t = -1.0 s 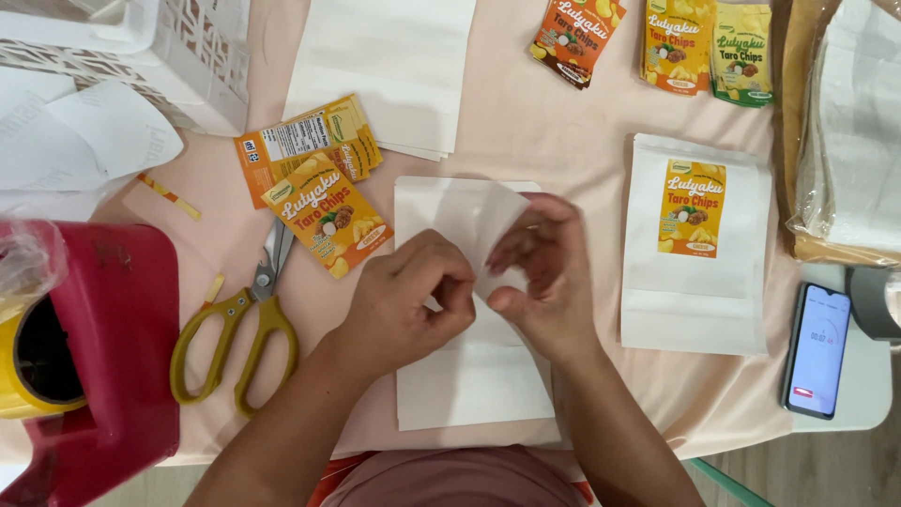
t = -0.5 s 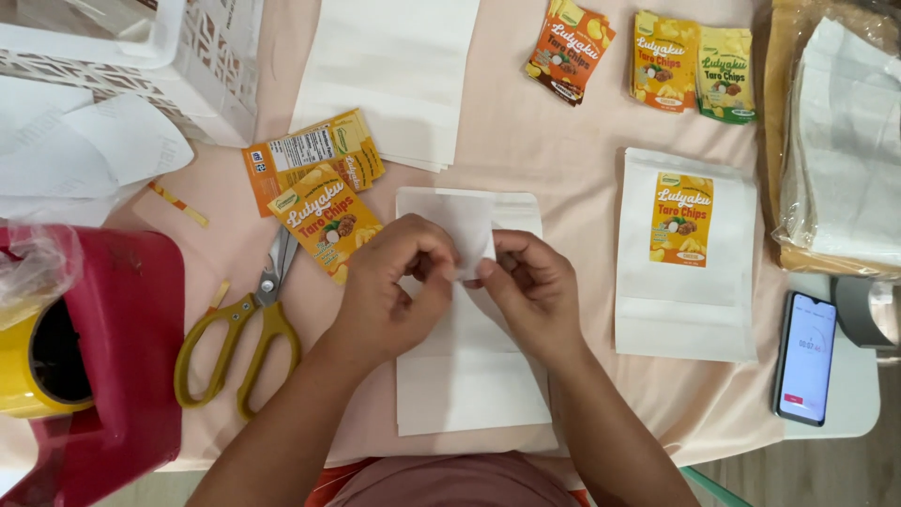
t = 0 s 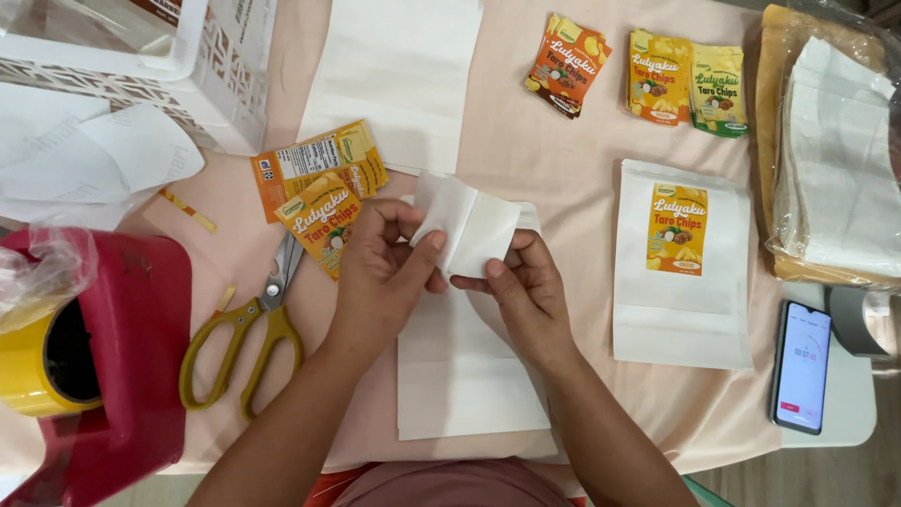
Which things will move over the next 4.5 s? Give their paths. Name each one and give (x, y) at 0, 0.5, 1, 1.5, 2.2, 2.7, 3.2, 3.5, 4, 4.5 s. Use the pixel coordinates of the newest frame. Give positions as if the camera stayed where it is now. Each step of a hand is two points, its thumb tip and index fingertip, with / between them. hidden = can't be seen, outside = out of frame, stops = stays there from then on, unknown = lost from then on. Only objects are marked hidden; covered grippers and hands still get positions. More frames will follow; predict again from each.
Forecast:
yellow Taro Chips sticker label: (467, 230) (485, 234) (474, 277) (471, 265) stops
left hand: (433, 234)/(418, 218) (452, 257)/(469, 231) (460, 262)/(461, 263) (444, 276)/(433, 253) (450, 296)/(457, 271) stops
right hand: (495, 260)/(490, 242) (506, 272)/(499, 231) (468, 273)/(480, 262) (482, 277)/(511, 224) (487, 294)/(495, 273) stops

